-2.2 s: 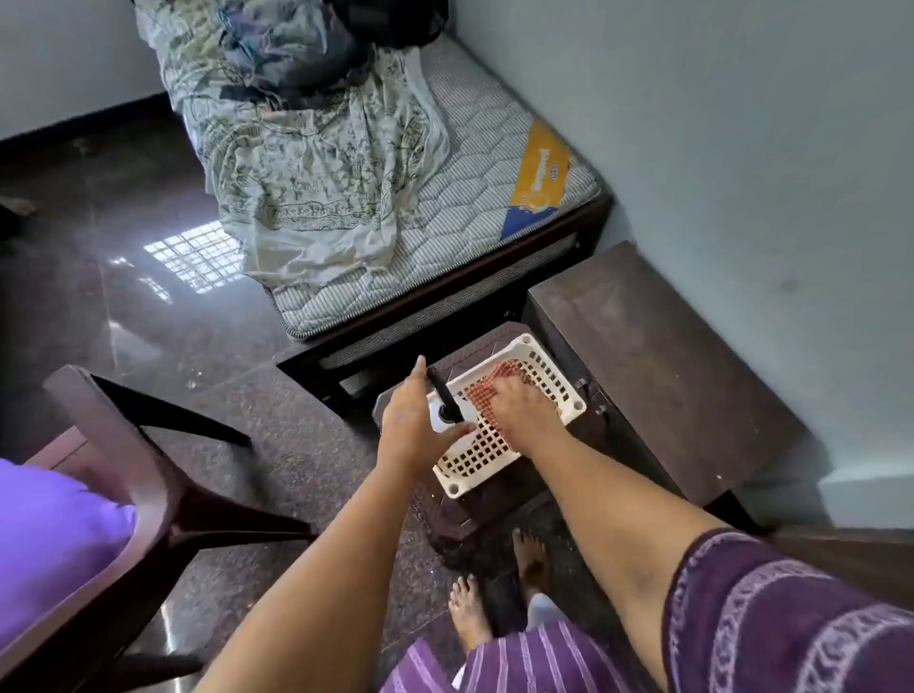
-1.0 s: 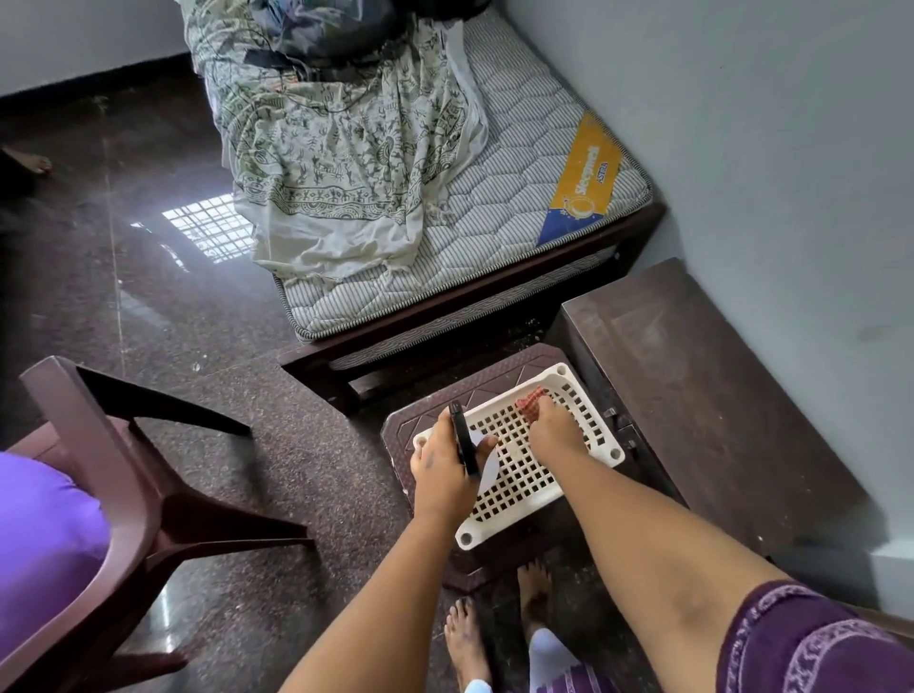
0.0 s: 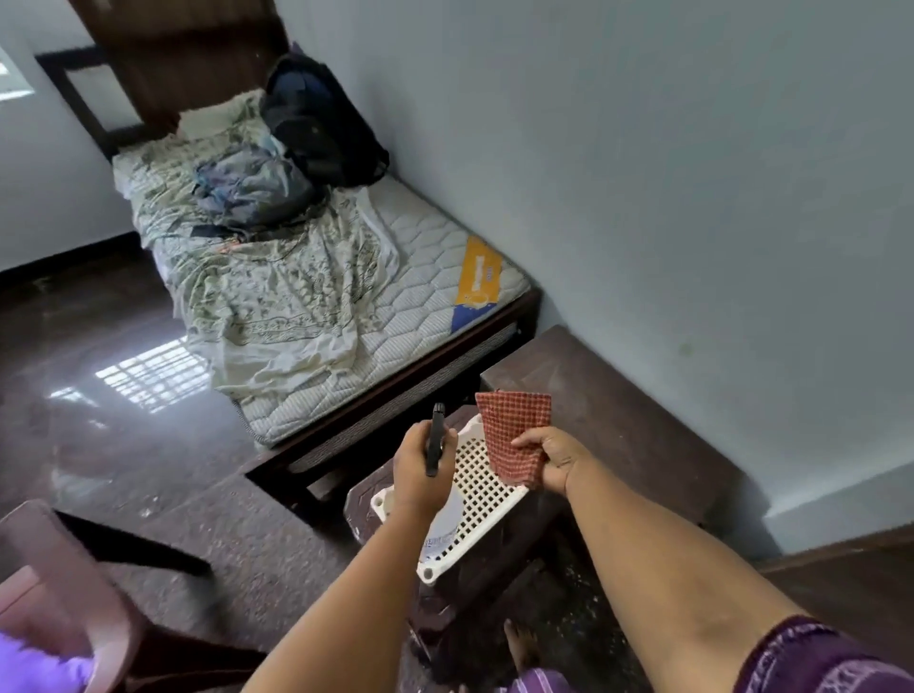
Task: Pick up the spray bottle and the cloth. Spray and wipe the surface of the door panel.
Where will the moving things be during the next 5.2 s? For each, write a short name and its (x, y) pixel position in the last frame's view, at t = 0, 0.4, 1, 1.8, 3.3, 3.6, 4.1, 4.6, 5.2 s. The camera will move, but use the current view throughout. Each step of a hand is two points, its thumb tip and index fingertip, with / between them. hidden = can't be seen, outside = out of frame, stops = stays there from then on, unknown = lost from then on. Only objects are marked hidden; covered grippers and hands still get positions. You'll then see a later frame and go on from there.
white spray bottle with black trigger: (441, 500) (529, 500) (809, 677) outside hidden hidden hidden hidden hidden
red checkered cloth: (514, 436) (602, 447) outside outside hidden hidden hidden hidden hidden
left hand: (450, 432)/(446, 444) (565, 421)/(555, 430) (891, 590)/(871, 598) outside unknown
right hand: (514, 450)/(498, 438) (598, 446)/(591, 434) outside outside unknown

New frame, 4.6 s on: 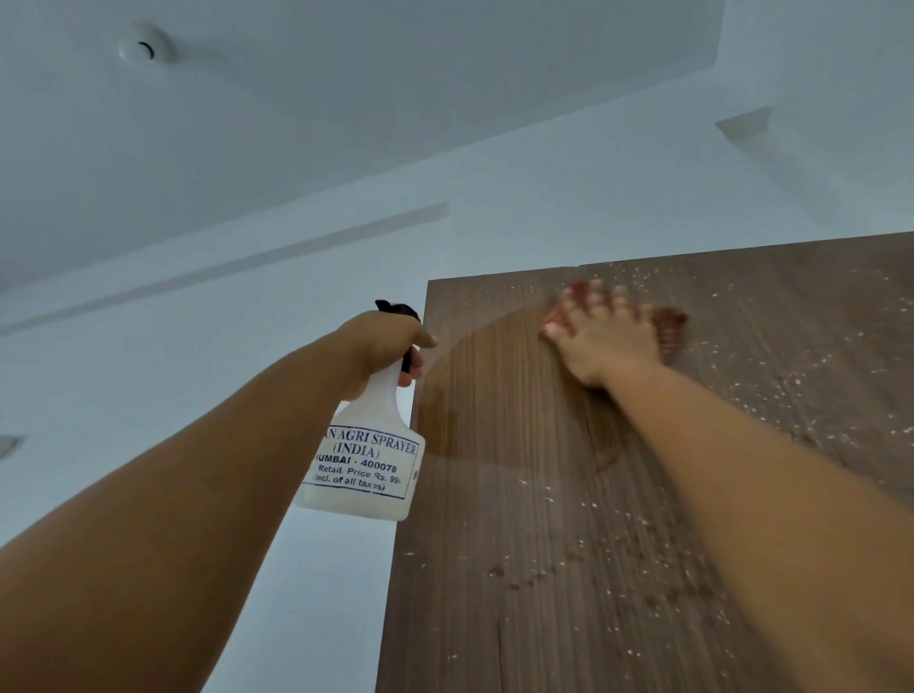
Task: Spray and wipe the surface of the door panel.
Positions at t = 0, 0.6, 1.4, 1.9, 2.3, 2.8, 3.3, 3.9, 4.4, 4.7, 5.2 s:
white spray bottle with black trigger: (370, 434) (366, 383) (383, 378) (385, 388) (356, 381) (364, 384) (402, 391) (553, 382) (642, 377) (633, 356) (642, 387)
red checkered cloth: (614, 326) (504, 345) (571, 297) (597, 282) (452, 354) (549, 306) (593, 287) (693, 303) (826, 294) (644, 317) (879, 264)
left hand: (433, 347)/(427, 352) (429, 299)/(417, 309) (436, 297)/(427, 313) (436, 303)/(427, 321) (403, 298)/(394, 317) (419, 303)/(406, 313) (458, 307)/(446, 321) (630, 285)/(613, 299) (714, 288)/(702, 299) (716, 263)/(695, 281) (715, 297)/(699, 313)
right hand: (551, 322)/(569, 284) (461, 347)/(472, 316) (521, 288)/(539, 257) (568, 276)/(585, 250) (392, 379)/(381, 341) (501, 302)/(519, 271) (559, 286)/(563, 257) (650, 302)/(648, 268) (777, 277)/(780, 249) (643, 309)/(634, 296) (841, 254)/(848, 222)

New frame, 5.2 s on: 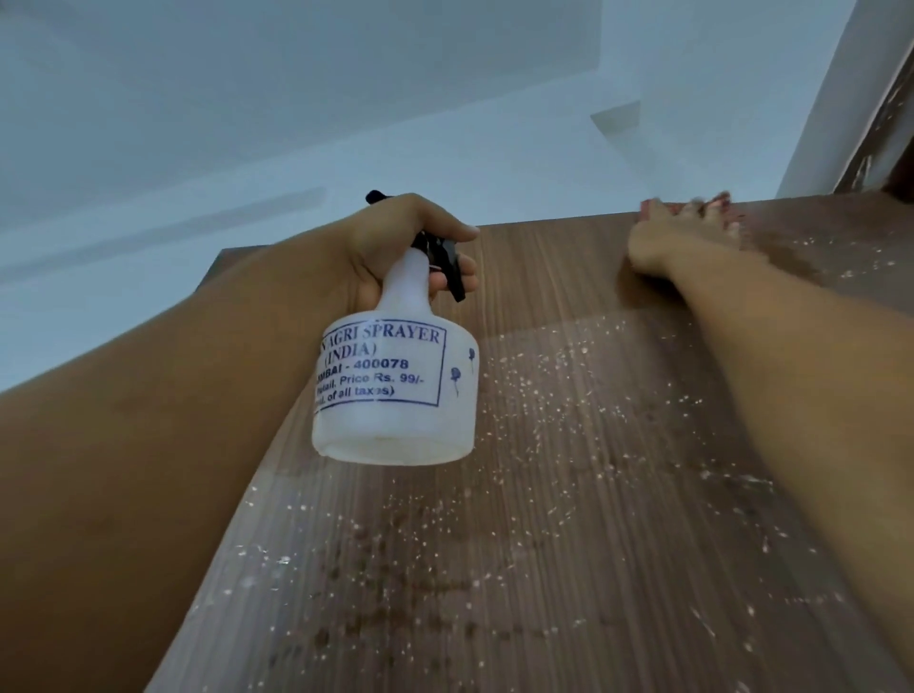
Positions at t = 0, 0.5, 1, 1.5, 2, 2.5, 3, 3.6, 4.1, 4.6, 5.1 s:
white spray bottle with black trigger: (400, 354) (425, 346) (379, 446) (335, 436) (2, 414) outside (80, 534) (668, 469) (839, 340) (770, 306) (735, 257)
red checkered cloth: (691, 229) (530, 275) (691, 281) (601, 299) (364, 365) (645, 354) (394, 454) (899, 336) outside outside (854, 233)
left hand: (472, 242)/(466, 265) (522, 219)/(515, 249) (496, 292)/(485, 324) (461, 249)/(452, 300) (233, 197)/(212, 229) (200, 259)/(188, 308) (327, 269)/(310, 344) (774, 256)/(745, 285) outside (878, 202)/(853, 215) (854, 137)/(794, 165)
right hand: (654, 217)/(664, 186) (468, 290)/(456, 258) (628, 268)/(639, 229) (546, 303)/(537, 260) (287, 381)/(288, 323) (580, 337)/(596, 292) (333, 516)/(311, 445) (864, 318)/(841, 282) outside (888, 265)/(879, 237) (821, 216)/(805, 194)

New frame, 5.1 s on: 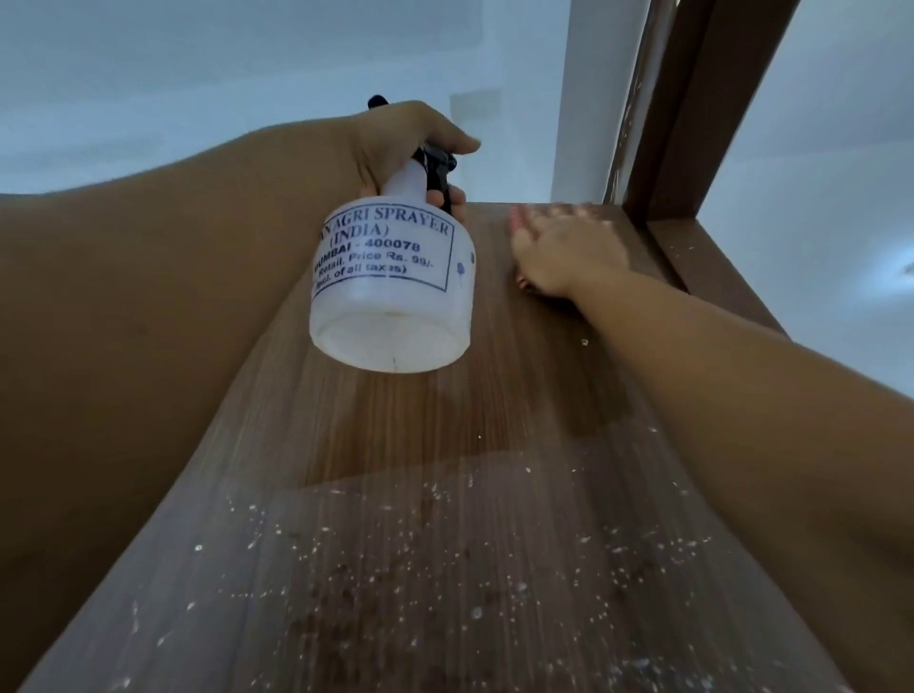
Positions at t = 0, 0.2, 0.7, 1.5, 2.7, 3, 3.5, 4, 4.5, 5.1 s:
white spray bottle with black trigger: (396, 257) (403, 291) (348, 284) (398, 485) (384, 618) outside outside hidden hidden hidden
red checkered cloth: (563, 244) (561, 252) (598, 220) (650, 300) (597, 425) (611, 541) (664, 493) (78, 584) (555, 593) (503, 526)
left hand: (475, 149)/(456, 170) (475, 181)/(458, 206) (449, 164)/(429, 193) (527, 298)/(494, 325) (538, 374)/(526, 415) (496, 428)/(481, 497) (279, 546)/(238, 598) outside unknown
right hand: (523, 225)/(534, 201) (497, 237)/(536, 210) (566, 201)/(579, 196) (621, 298)/(621, 258) (549, 430)/(543, 368) (536, 530)/(556, 445) (583, 467)/(614, 406) outside (466, 553)/(548, 485) (435, 513)/(486, 439)

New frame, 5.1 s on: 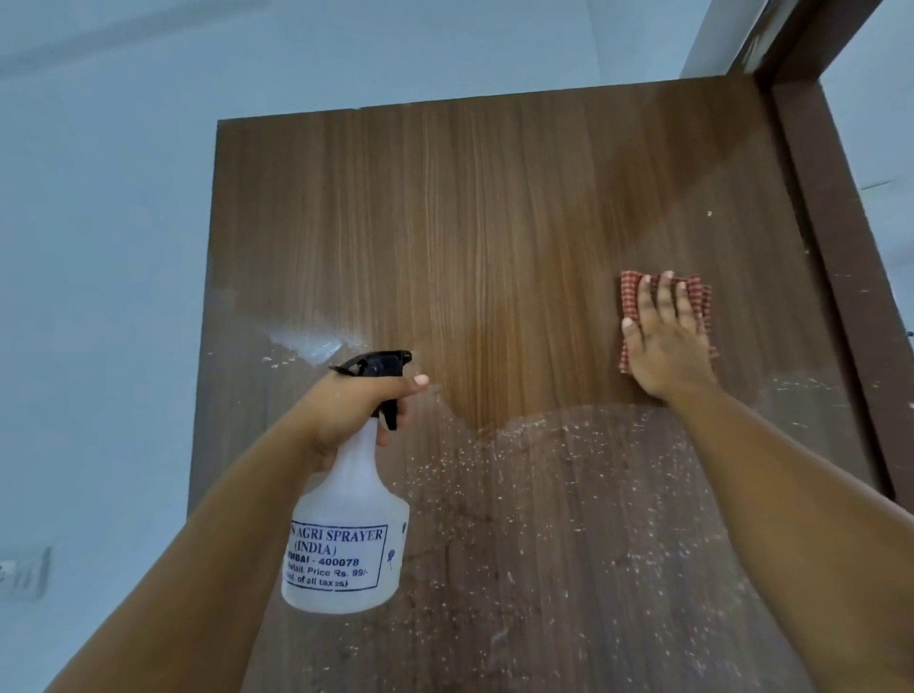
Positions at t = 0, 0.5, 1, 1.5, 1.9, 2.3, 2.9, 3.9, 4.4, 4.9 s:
white spray bottle with black trigger: (350, 506) (250, 538) (210, 542) (186, 534) (159, 517) (115, 499) (82, 497) (61, 474) (86, 501) (95, 567)
red checkered cloth: (665, 320) (430, 376) (569, 353) (483, 351) (318, 351) (406, 332) (335, 291) (220, 293) (227, 375) (385, 405)
left hand: (428, 378)/(411, 406) (342, 391)/(334, 411) (305, 399)/(294, 424) (270, 402)/(261, 428) (237, 399)/(233, 408) (189, 385)/(184, 405) (147, 374)/(155, 402) (122, 354)/(136, 375) (146, 385)/(167, 396) (170, 450)/(189, 457)
right hand: (632, 316)/(653, 279) (390, 398)/(396, 342) (533, 342)/(566, 309) (437, 337)/(467, 307) (278, 369)/(272, 325) (370, 318)/(401, 289) (298, 285)/(318, 249) (193, 311)/(179, 280) (187, 407)/(193, 370) (352, 390)/(383, 358)

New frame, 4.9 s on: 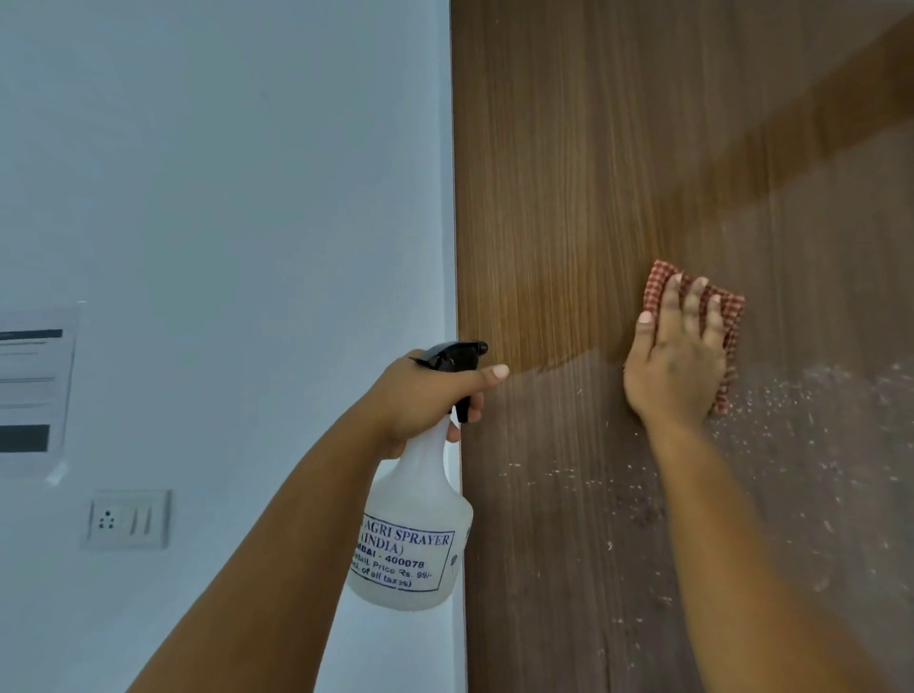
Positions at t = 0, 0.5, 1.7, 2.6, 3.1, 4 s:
white spray bottle with black trigger: (414, 503) (445, 492) (591, 549) (815, 540) (878, 536) outside
red checkered cloth: (690, 334) (558, 352) (853, 313) (841, 362) outside outside
left hand: (505, 366)/(490, 380) (536, 349)/(515, 372) (682, 430)/(660, 425) (878, 398)/(798, 422) outside/(906, 434) outside
right hand: (649, 316)/(677, 283) (513, 379)/(499, 331) (840, 306)/(850, 281) (813, 366)/(817, 318) outside outside

